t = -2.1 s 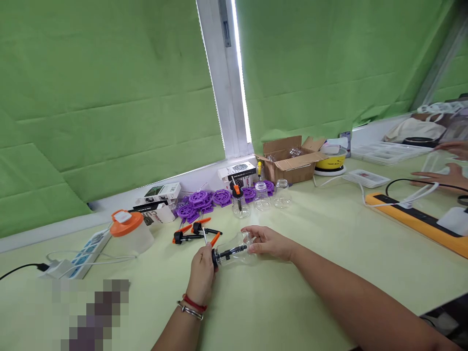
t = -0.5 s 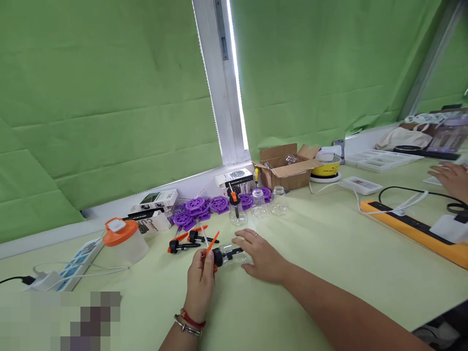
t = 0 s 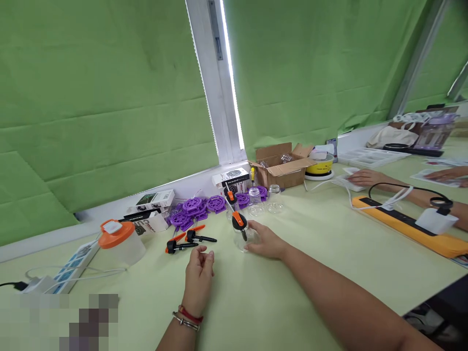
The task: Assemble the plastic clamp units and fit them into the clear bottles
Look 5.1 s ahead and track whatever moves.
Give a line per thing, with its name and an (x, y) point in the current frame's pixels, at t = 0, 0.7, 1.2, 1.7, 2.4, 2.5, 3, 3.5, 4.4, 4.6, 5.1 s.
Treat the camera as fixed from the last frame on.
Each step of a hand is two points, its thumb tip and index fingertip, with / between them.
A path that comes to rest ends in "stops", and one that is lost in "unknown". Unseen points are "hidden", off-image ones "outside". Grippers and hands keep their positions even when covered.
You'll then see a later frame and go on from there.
black and orange pump head: (238, 221) (212, 209) (212, 203) stops
clear plastic bottle: (245, 236) (217, 225) (215, 219) stops
black and orange pump head: (192, 236) (192, 236) (192, 236) (191, 237) (201, 256) (201, 255) (201, 255) (197, 254) (204, 255) (207, 257) (212, 256)
clear plastic bottle: (275, 200) (275, 200) (275, 200) (275, 200) (275, 200) (275, 200) (276, 200) (262, 211) (244, 241) (242, 243) (240, 245)
left hand: (212, 251)/(208, 250) (210, 253)/(204, 250) (212, 254)/(206, 249) (209, 253)/(203, 250) (207, 248)/(204, 256) (208, 249)/(204, 257) (207, 247)/(204, 253) (202, 244)/(202, 249) (207, 246)/(209, 252) (210, 247)/(213, 251) (214, 251)/(218, 253)
right hand: (247, 247)/(242, 226) (216, 234)/(223, 214) (215, 226)/(223, 210) (206, 245)/(207, 240) (234, 246)/(234, 239) (250, 222)/(258, 210) (270, 212)/(282, 199) (270, 222)/(264, 200) (257, 253)/(242, 225) (253, 259)/(240, 229) (254, 260)/(241, 230)

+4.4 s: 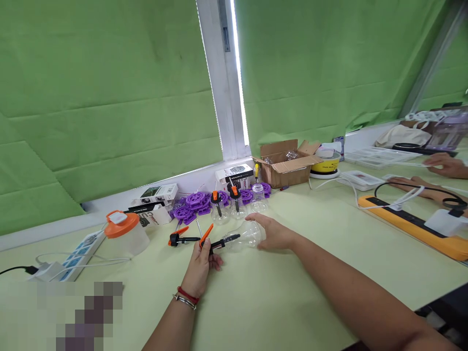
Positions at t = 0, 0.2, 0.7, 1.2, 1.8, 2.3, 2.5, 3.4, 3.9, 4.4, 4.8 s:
black and orange pump head: (207, 248) (210, 249) (215, 248) stops
clear plastic bottle: (247, 235) (245, 237) (243, 240) (244, 240) (242, 244) stops
left hand: (211, 239)/(212, 244) (213, 240)/(216, 244) (217, 244)/(220, 246) stops
right hand: (259, 247)/(245, 220) (256, 253)/(243, 224) (257, 254)/(244, 225) (257, 256)/(243, 226) (251, 242)/(244, 229) (250, 225)/(247, 232) (253, 243)/(244, 222) (250, 224)/(244, 226) (252, 249)/(243, 226) (248, 230)/(245, 238) (251, 244)/(242, 224)

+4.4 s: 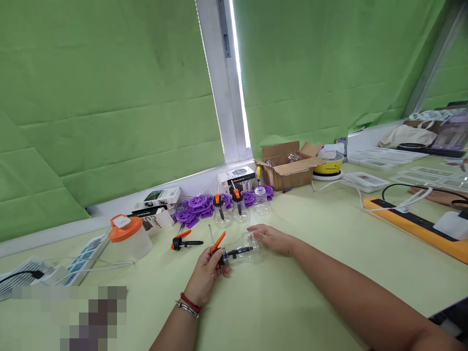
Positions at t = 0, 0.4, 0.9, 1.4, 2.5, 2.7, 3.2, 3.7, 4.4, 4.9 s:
right hand: (251, 234)/(248, 241) (255, 248)/(245, 228) (253, 243)/(246, 235) (251, 228)/(245, 232) (253, 248)/(243, 226) (253, 254)/(244, 225) (250, 242)/(244, 230) (252, 244)/(244, 226) (249, 232)/(245, 242) (254, 254)/(244, 229)

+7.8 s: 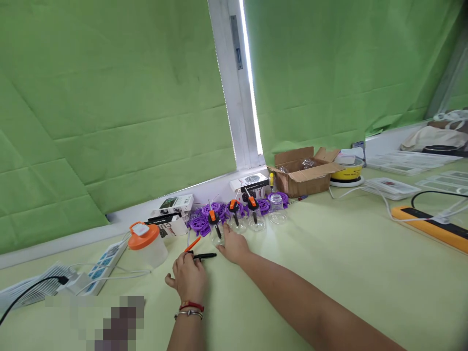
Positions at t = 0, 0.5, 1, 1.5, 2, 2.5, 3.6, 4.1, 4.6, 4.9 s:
black and orange pump head: (190, 256) (192, 257) (193, 258) (200, 265) (218, 271) (226, 270) (239, 263) (245, 270) (245, 272) (243, 269)
clear plastic bottle: (277, 209) (277, 209) (278, 209) (285, 218) (273, 256) (263, 260) (267, 260) stops
left hand: (194, 259)/(195, 256) (194, 259)/(192, 253) (191, 256)/(190, 255) (199, 267)/(194, 259) (217, 272)/(215, 279) (227, 271)/(224, 278) (246, 261)/(232, 268) (245, 264)/(248, 259) (247, 267)/(246, 263) (246, 267)/(244, 261)
right hand: (219, 246)/(222, 223) (246, 226)/(246, 211) (274, 223)/(283, 208) (285, 233)/(293, 214) (299, 270)/(276, 239) (283, 274)/(263, 245) (284, 280)/(266, 244) (287, 276)/(267, 242) (285, 282)/(269, 245) (284, 278)/(269, 244)

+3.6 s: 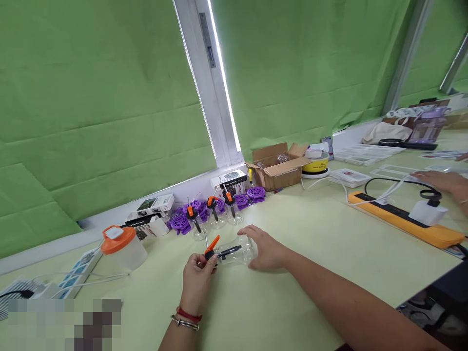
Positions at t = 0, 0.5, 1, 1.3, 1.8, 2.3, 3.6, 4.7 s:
left hand: (218, 253)/(206, 261) (216, 256)/(221, 252) (218, 259)/(220, 255) (217, 259)/(217, 253) (215, 256)/(218, 254) (215, 258)/(219, 255) (215, 257)/(217, 251) (219, 259)/(217, 250)
right hand: (252, 266)/(238, 236) (255, 263)/(238, 234) (253, 268)/(240, 236) (252, 264)/(239, 236) (253, 260)/(237, 240) (249, 263)/(240, 232) (248, 264)/(239, 233) (249, 229)/(242, 233)

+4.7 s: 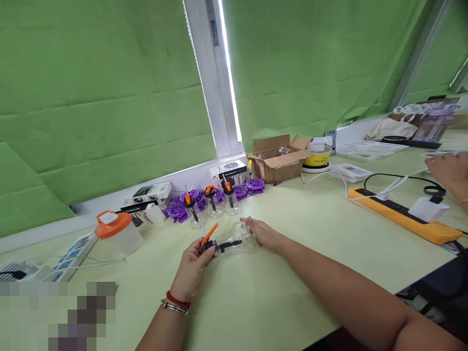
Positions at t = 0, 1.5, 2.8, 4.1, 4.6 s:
black and orange pump head: (209, 249) (204, 247) (201, 258) stops
clear plastic bottle: (236, 242) (230, 240) (228, 252) stops
left hand: (215, 247)/(214, 239) (209, 243)/(209, 237) (202, 237)/(202, 255) stops
right hand: (247, 219)/(239, 223) (243, 249)/(236, 222) (245, 272)/(236, 239) (247, 262)/(230, 245) (245, 270)/(230, 243)

